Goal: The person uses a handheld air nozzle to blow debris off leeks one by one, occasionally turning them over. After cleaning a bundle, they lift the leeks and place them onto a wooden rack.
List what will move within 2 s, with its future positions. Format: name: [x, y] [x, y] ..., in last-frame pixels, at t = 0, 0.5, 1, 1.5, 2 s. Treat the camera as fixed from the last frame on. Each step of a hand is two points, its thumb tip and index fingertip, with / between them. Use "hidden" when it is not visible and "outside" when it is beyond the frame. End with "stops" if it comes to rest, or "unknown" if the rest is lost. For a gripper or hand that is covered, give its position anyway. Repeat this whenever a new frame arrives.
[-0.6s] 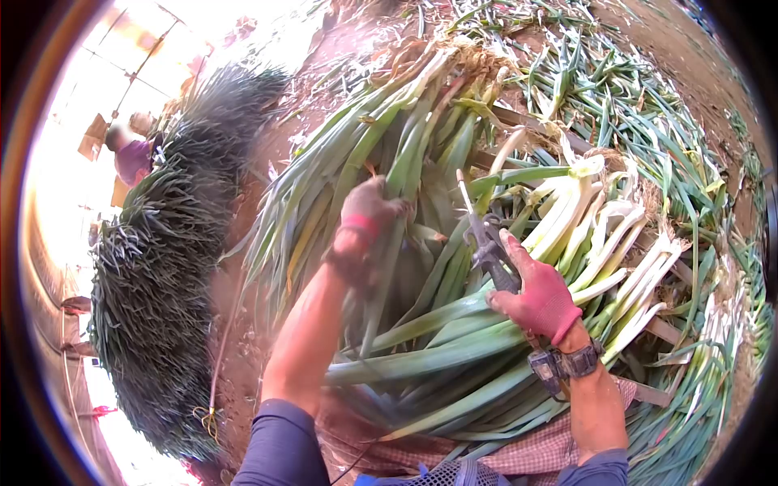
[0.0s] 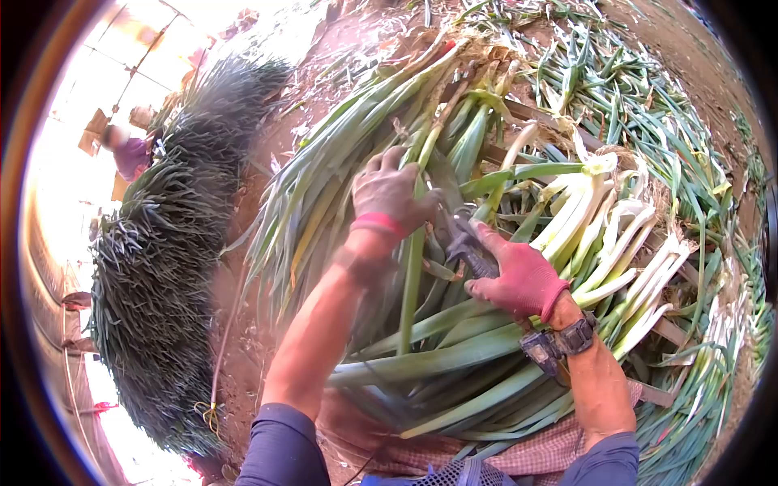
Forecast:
handheld air nozzle: [468, 247] [467, 147] [490, 266] [507, 243] [461, 244]
leek with a long trailing leaf: [418, 185] [413, 178] [451, 258] [487, 276] [487, 276]
leek with a brownish stem: hidden hidden [393, 175] [404, 151] [406, 207]
left hand: [435, 191]/[411, 164] [423, 183]/[401, 169] [455, 278]/[449, 269] [416, 156]/[398, 140] [412, 224]/[393, 197]
right hand: [473, 284]/[480, 221] [466, 177]/[485, 137] [499, 312]/[510, 237] [509, 293]/[526, 223] [467, 290]/[480, 230]

